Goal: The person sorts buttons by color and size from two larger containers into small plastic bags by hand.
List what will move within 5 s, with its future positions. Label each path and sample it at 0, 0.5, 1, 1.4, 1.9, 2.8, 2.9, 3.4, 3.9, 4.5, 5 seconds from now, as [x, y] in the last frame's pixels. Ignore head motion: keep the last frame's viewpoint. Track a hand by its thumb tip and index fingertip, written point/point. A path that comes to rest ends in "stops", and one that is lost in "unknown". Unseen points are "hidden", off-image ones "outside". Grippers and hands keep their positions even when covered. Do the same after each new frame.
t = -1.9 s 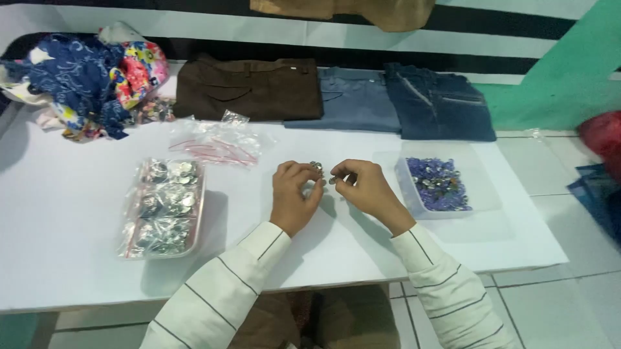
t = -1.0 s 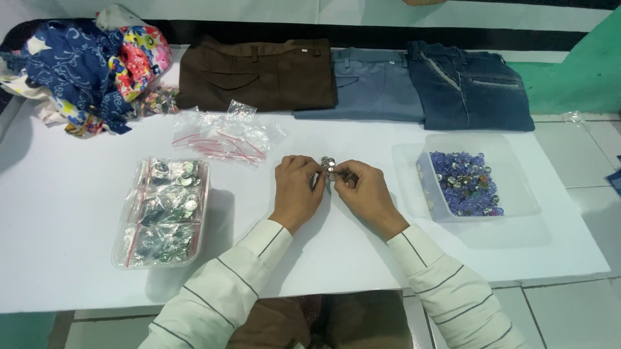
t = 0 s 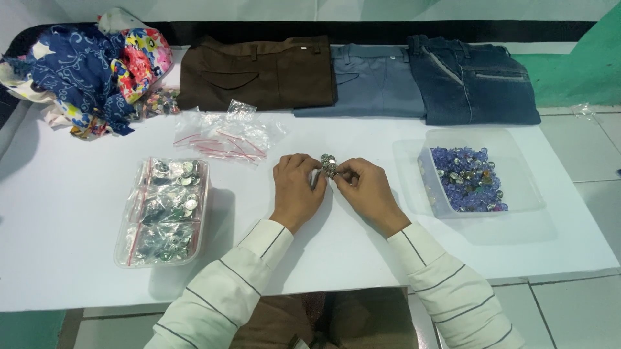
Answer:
small clear zip bag: hidden hidden hidden hidden [250, 137] [323, 122] [332, 118] [332, 129] [329, 122] stops
left hand: [322, 175]/[321, 169] [318, 177]/[319, 168] [311, 177]/[314, 154] [314, 180]/[319, 166] [271, 155]/[269, 149] [313, 135]/[320, 134] [332, 134]/[336, 130] [317, 125]/[321, 124] [317, 125]/[322, 125] [329, 132]/[333, 133] [326, 131]/[331, 135]
right hand: [335, 179]/[335, 173] [333, 179]/[337, 172] [333, 182]/[337, 154] [331, 185]/[329, 167] [355, 188]/[339, 169] [340, 126]/[342, 128] [347, 124]/[342, 125] [346, 125]/[340, 124] [335, 123]/[337, 124] [335, 122]/[330, 130] [337, 124]/[334, 133]

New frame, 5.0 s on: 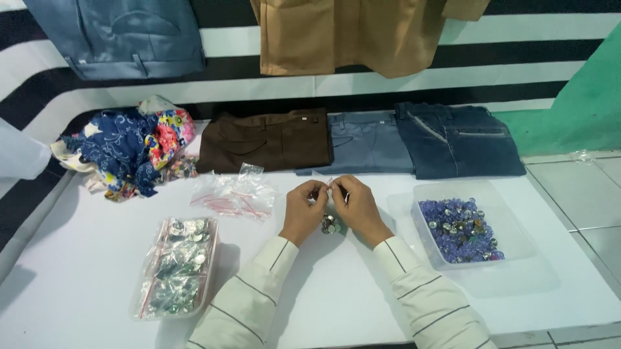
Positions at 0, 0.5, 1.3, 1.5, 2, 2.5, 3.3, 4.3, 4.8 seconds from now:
small clear zip bag: [324, 182] [320, 179] [313, 179] [321, 191] [329, 196] [328, 196] [314, 193] stops
left hand: [325, 189]/[329, 193] [328, 194]/[328, 191] [318, 190]/[317, 193] [321, 194]/[318, 198] [337, 208]/[332, 179] [340, 205]/[330, 180] [325, 198]/[315, 178] [326, 200]/[312, 183] [327, 202]/[318, 182]
right hand: [333, 184]/[332, 191] [329, 180]/[326, 187] [325, 187]/[319, 176] [329, 188]/[323, 182] [336, 191]/[330, 187] [333, 188]/[331, 184] [337, 189]/[329, 190] [335, 229]/[332, 223] [340, 189]/[341, 186]

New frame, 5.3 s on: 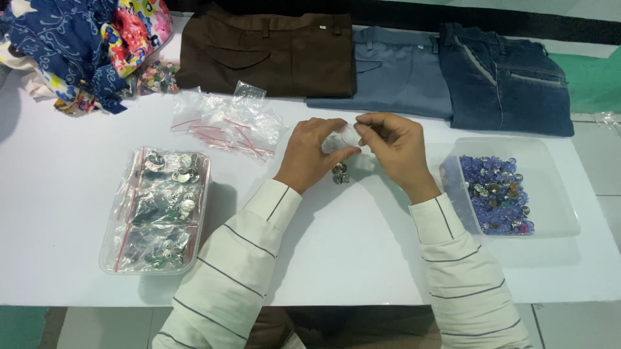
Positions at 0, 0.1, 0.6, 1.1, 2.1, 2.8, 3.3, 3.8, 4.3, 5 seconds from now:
bunch of shiny metallic buttons: [340, 174] [340, 174] [340, 171] [336, 166] [339, 164] [337, 161] [336, 142] [310, 131] [328, 142] [332, 146]
small clear zip bag: [342, 140] [335, 135] [326, 130] [325, 131] [322, 126] [324, 128] [341, 138] [316, 124] [336, 135] [342, 145]
left hand: [355, 149]/[346, 123] [350, 142]/[339, 118] [344, 137]/[327, 117] [345, 138]/[328, 117] [343, 129]/[324, 111] [345, 132]/[326, 114] [360, 146]/[346, 121] [338, 126]/[317, 108] [356, 142]/[340, 118] [346, 147]/[354, 121]
right hand: [357, 129]/[357, 123] [364, 123]/[362, 123] [327, 187]/[350, 175] [355, 177]/[354, 176] [321, 174]/[342, 160] [349, 170]/[347, 165] [365, 127]/[366, 123] [332, 170]/[334, 155] [372, 121]/[371, 117] [353, 147]/[353, 148]

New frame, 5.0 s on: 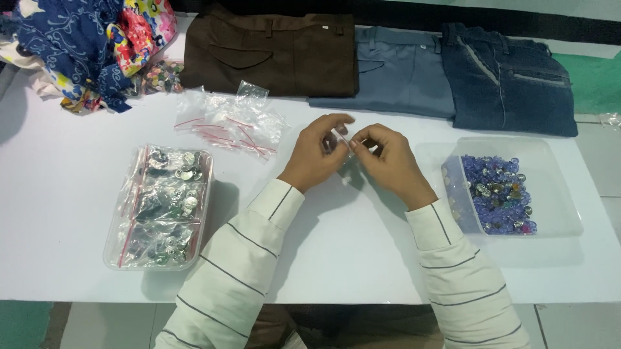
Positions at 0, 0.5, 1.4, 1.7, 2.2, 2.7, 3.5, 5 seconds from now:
bunch of shiny metallic buttons: [331, 144] [337, 180] [337, 192] [325, 205] [228, 202] [140, 156] hidden hidden
small clear zip bag: [341, 143] [339, 172] [346, 186] [333, 199] [237, 197] [147, 152] hidden [161, 160]
left hand: [344, 146]/[352, 120] [341, 152]/[344, 144] [343, 199]/[338, 185] [318, 214]/[316, 190] [226, 209]/[220, 181] [131, 156]/[114, 133] [173, 178]/[151, 155] [362, 168]/[365, 163]
right hand: [351, 145]/[351, 146] [348, 157]/[350, 152] [366, 170]/[366, 172] [357, 193]/[358, 198] [268, 197]/[273, 197] [180, 159]/[185, 161] [250, 143]/[259, 157] [383, 197]/[388, 211]

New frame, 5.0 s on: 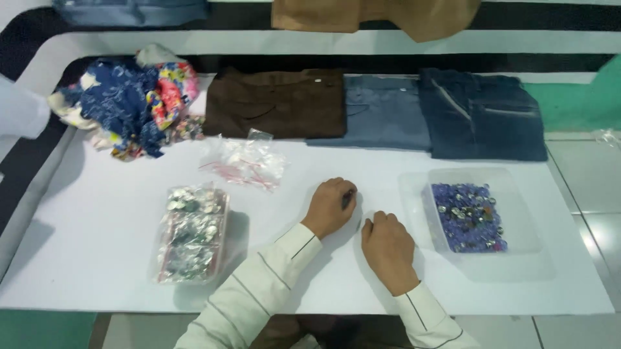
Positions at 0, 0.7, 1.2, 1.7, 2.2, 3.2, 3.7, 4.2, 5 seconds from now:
small clear zip bag: hidden [261, 150] [296, 145] [312, 159] [327, 150] [345, 144] [344, 147] [342, 148] [342, 152]
small clear zip bag: hidden hidden [286, 140] [303, 135] [307, 131] stops
left hand: [352, 197]/[355, 193] [260, 153]/[267, 140] [304, 160]/[308, 157] [307, 161]/[299, 144] [313, 148]/[312, 142] [338, 149]/[341, 150] [341, 152]/[342, 154] [341, 150]/[344, 157] [340, 158]/[340, 145]
right hand: [369, 222]/[374, 234] [270, 187]/[270, 180] [310, 149]/[303, 149] [319, 156]/[311, 159] [338, 144]/[336, 142] [345, 156]/[340, 151] [339, 159]/[338, 154] [348, 158]/[340, 156] [354, 152]/[347, 152]

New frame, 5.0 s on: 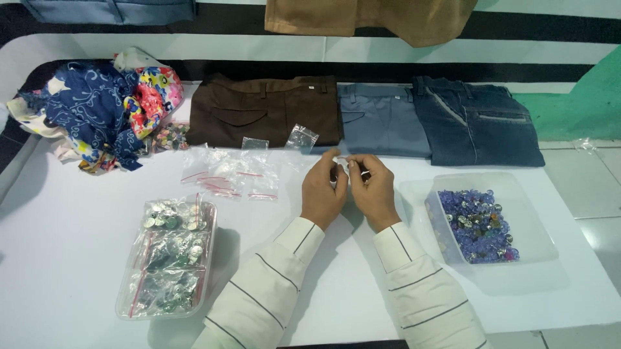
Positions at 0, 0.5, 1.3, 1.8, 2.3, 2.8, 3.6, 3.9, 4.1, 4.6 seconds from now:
small clear zip bag: [342, 162] [342, 164] [349, 180] [356, 187] [353, 176] [351, 181] [356, 186] [385, 204] [389, 217] [394, 217]
left hand: [339, 168]/[339, 154] [340, 171]/[343, 164] [367, 192]/[356, 163] [370, 197]/[364, 170] [367, 186]/[352, 160] [370, 188]/[361, 166] [369, 193]/[364, 166] [394, 214]/[388, 187] [406, 226]/[398, 201] [409, 227]/[402, 204]
right hand: [354, 161]/[347, 162] [352, 174]/[345, 157] [358, 179]/[355, 168] [360, 180]/[359, 171] [365, 159]/[363, 169] [367, 153]/[344, 193] [371, 171]/[361, 183] [401, 220]/[401, 205] [475, 234]/[473, 220] [470, 227]/[466, 224]

